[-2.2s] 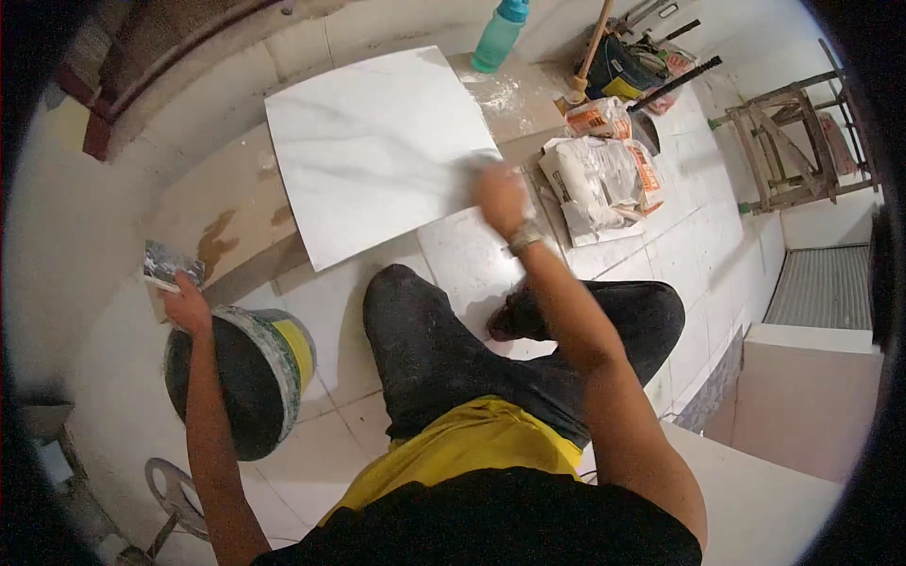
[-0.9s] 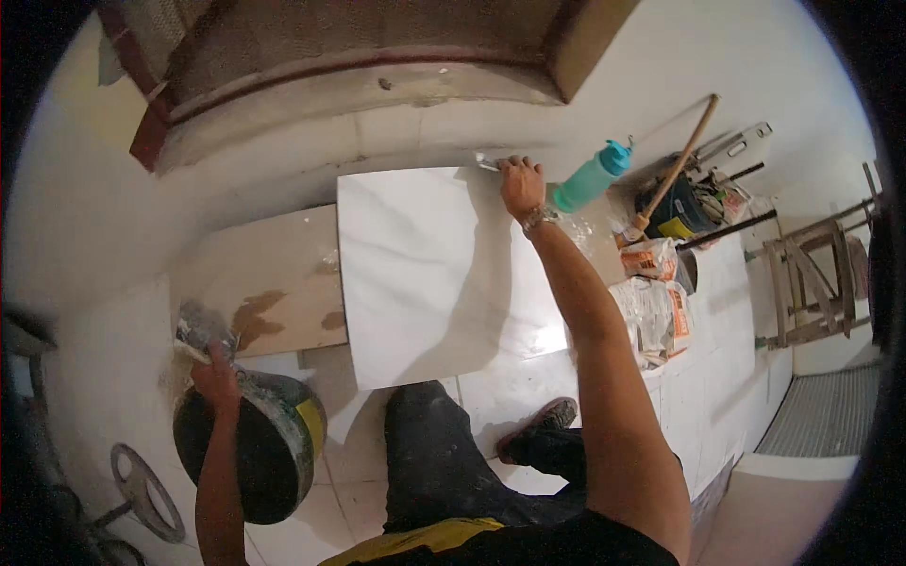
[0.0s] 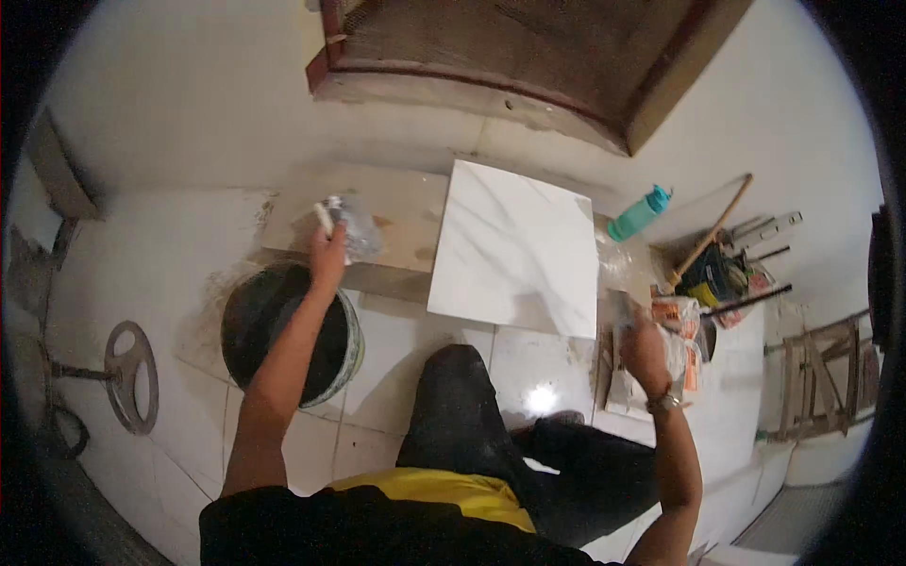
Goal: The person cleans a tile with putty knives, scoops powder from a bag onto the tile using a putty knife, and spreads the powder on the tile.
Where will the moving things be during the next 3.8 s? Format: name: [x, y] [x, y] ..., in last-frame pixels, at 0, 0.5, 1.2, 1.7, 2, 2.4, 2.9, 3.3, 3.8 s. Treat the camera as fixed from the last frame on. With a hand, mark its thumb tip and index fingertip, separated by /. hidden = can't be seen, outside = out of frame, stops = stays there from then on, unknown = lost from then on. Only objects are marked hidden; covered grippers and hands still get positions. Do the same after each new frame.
wide metal putty knife with dark blade: [620, 310] [686, 413] [740, 457] [735, 408] [697, 384] [695, 419] [666, 430] stops
wide putty knife with plaster-speckled blade: [350, 228] [456, 293] [443, 313] stops
large white and orange paper bag of skim coat powder: [677, 365] [677, 365] [677, 365] [677, 365] [677, 365] [677, 365] [677, 365] [641, 387] [641, 382]
glossy white tile slab: [630, 409] [630, 409] [630, 409] [630, 409] [630, 409] [630, 409] [630, 409] [613, 425] [611, 422]
left hand: [341, 226]/[339, 230] [441, 303]/[420, 281] [532, 414]/[525, 412] [577, 395]/[574, 388] [585, 388]/[581, 377] [585, 402]/[582, 404] [585, 319]/[579, 316] [592, 316]/[594, 327] [592, 319]/[593, 326]
right hand: [627, 332]/[631, 301] [699, 422]/[704, 404] [734, 476]/[726, 478] [730, 421]/[722, 426] [697, 397]/[695, 391] [700, 425]/[691, 424] [661, 422]/[655, 419] [664, 427]/[650, 429] [667, 423]/[659, 423]

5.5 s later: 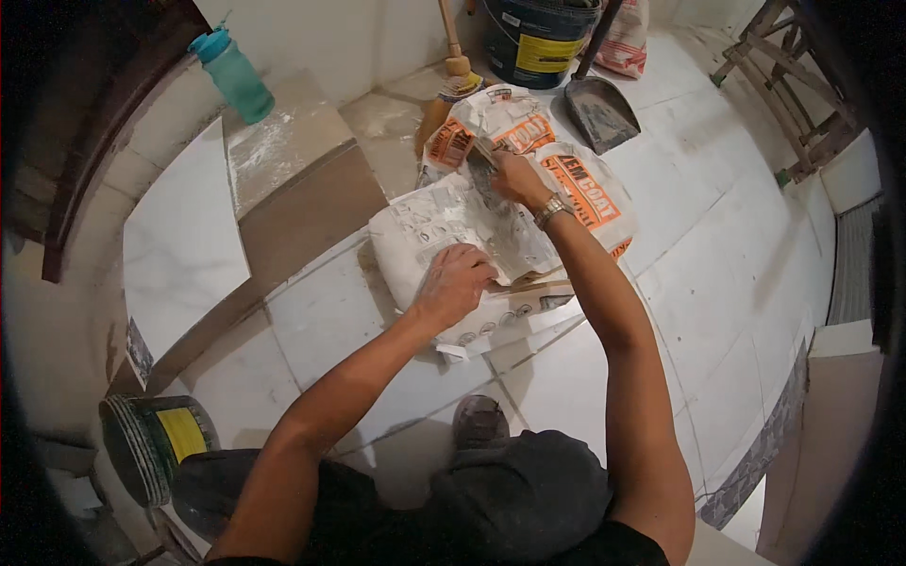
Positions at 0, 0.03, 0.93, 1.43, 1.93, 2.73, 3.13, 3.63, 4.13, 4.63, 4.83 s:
wide metal putty knife with dark blade: [483, 170] [484, 171] [478, 208] [496, 189] [351, 103] [193, 124] [552, 30] [511, 188] [497, 209] stops
large white and orange paper bag of skim coat powder: [495, 248] [496, 247] [486, 243] [474, 249] [446, 251] [454, 239] [515, 261] [476, 252] [476, 265] stops
left hand: [483, 283]/[491, 278] [484, 282]/[492, 278] [492, 277]/[505, 272] [485, 284]/[495, 280] [496, 283]/[500, 276] [492, 272]/[494, 272] [468, 145]/[470, 156] [409, 101]/[386, 89] [329, 363]/[334, 344] [234, 389]/[236, 389] [228, 374]/[230, 371]
right hand: [493, 176]/[498, 167] [493, 175]/[498, 167] [496, 216]/[503, 219] [509, 188]/[511, 189] [368, 92]/[376, 95] [194, 112]/[216, 99] [577, 37]/[564, 40] [524, 181]/[527, 172] [506, 206]/[513, 197] [511, 206]/[519, 197] [509, 202]/[519, 202]

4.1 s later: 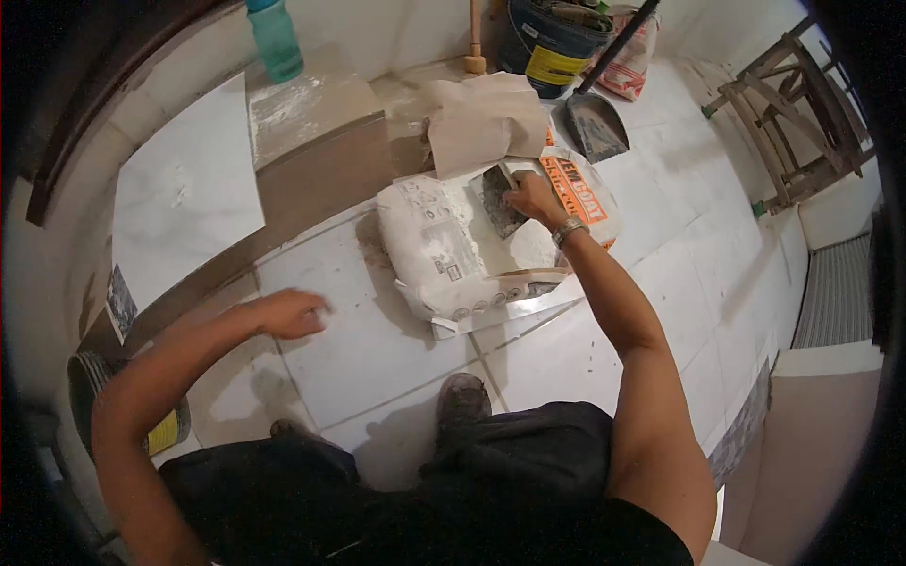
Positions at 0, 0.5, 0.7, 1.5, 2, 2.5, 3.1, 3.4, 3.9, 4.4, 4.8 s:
wide metal putty knife with dark blade: [497, 200] [500, 206] [503, 199] [487, 194] [520, 191] [495, 201] [496, 215] [496, 226] [508, 253] [490, 219] [538, 181]
left hand: [322, 328]/[328, 311] [213, 354]/[214, 355] [207, 338]/[210, 336] [203, 328]/[204, 329] [187, 329]/[188, 333] [194, 331]/[196, 334] [196, 324]/[200, 326] [201, 328]/[202, 329] [200, 329]/[201, 328] [199, 331]/[199, 329] [427, 289]/[417, 278]
right hand: [506, 197]/[513, 191] [511, 198]/[518, 191] [510, 193]/[518, 195] [489, 194]/[505, 190] [527, 187]/[539, 185] [507, 196]/[515, 197] [506, 213]/[519, 210] [504, 227]/[514, 215] [521, 245]/[519, 240] [500, 214]/[500, 203] [544, 183]/[551, 176]

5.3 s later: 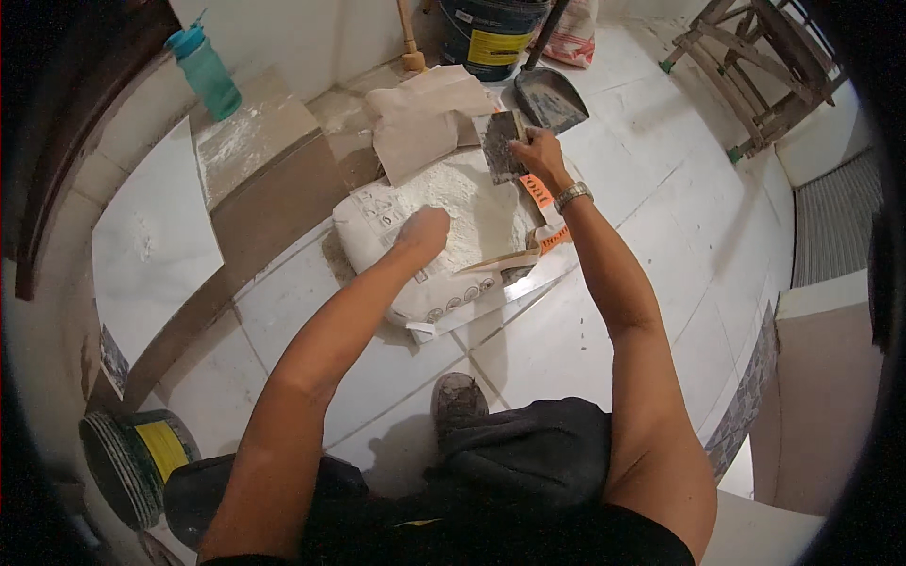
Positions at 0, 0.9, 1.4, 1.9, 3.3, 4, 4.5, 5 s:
wide metal putty knife with dark blade: [501, 146] [503, 148] [496, 167] [525, 171] [520, 184] [401, 108] [172, 160] [135, 163]
left hand: [439, 232]/[436, 230] [445, 215]/[447, 211] [448, 211]/[443, 204] [354, 299]/[374, 281] [276, 375]/[276, 373] [292, 355]/[295, 351] [308, 337]/[311, 338] [299, 333]/[304, 334]
right hand: [510, 144]/[519, 144] [510, 147]/[520, 142] [506, 162]/[508, 158] [536, 165]/[538, 168] [540, 193]/[542, 190] [421, 93]/[410, 101] [184, 138]/[184, 142] [128, 152]/[133, 143]

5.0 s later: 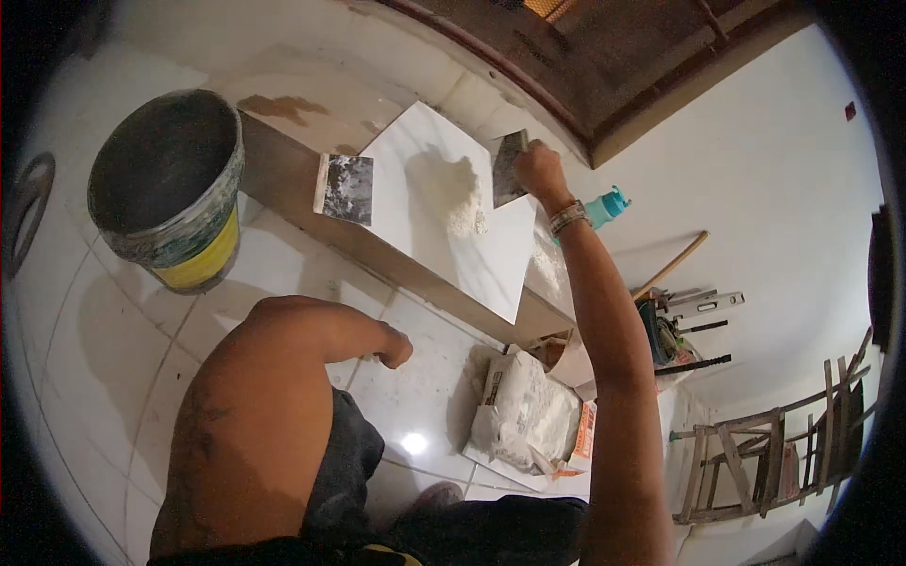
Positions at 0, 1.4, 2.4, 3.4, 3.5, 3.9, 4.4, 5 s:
wide metal putty knife with dark blade: [508, 168] [573, 411] [565, 395] [584, 406] [576, 393] [572, 407] [551, 398] [559, 393]
right hand: [518, 161]/[525, 164] [586, 410]/[576, 419] [577, 398]/[573, 406] [584, 399]/[583, 402] [580, 393]/[579, 396] [573, 409]/[573, 407] [556, 410]/[557, 407] [560, 402]/[559, 402]

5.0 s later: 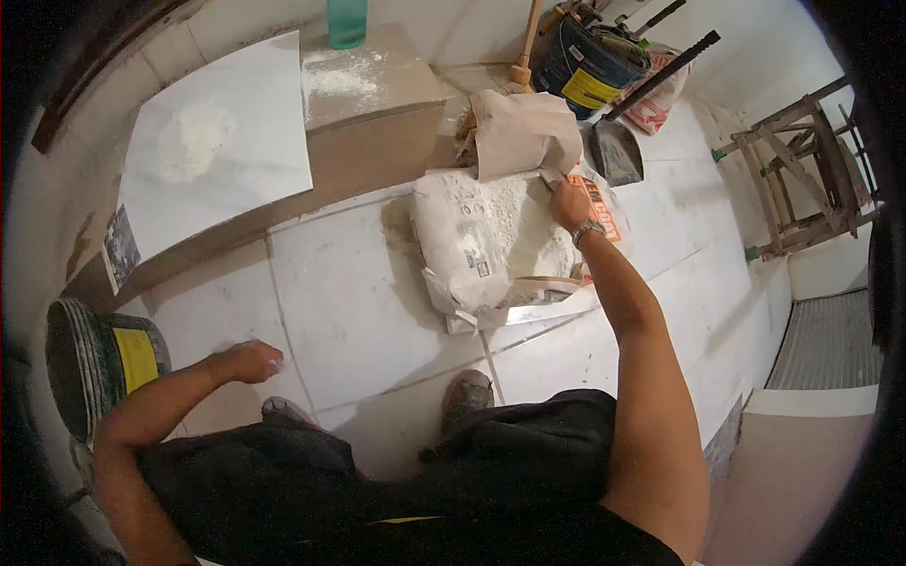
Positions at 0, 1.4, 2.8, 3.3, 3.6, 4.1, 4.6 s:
wide metal putty knife with dark blade: [549, 184] [559, 223] [545, 195] [420, 56] [261, 63] [204, 70] [488, 100]
left hand: [278, 371]/[281, 364] [278, 339]/[275, 333] [293, 322]/[293, 320] [303, 306]/[309, 306] [318, 300]/[322, 298] [305, 305]/[309, 301] [276, 304]/[275, 302]
right hand: [557, 193]/[558, 193] [571, 232]/[569, 227] [561, 202]/[559, 198] [463, 66]/[465, 69] [286, 51]/[287, 48] [193, 62]/[203, 49] [535, 100]/[510, 82]

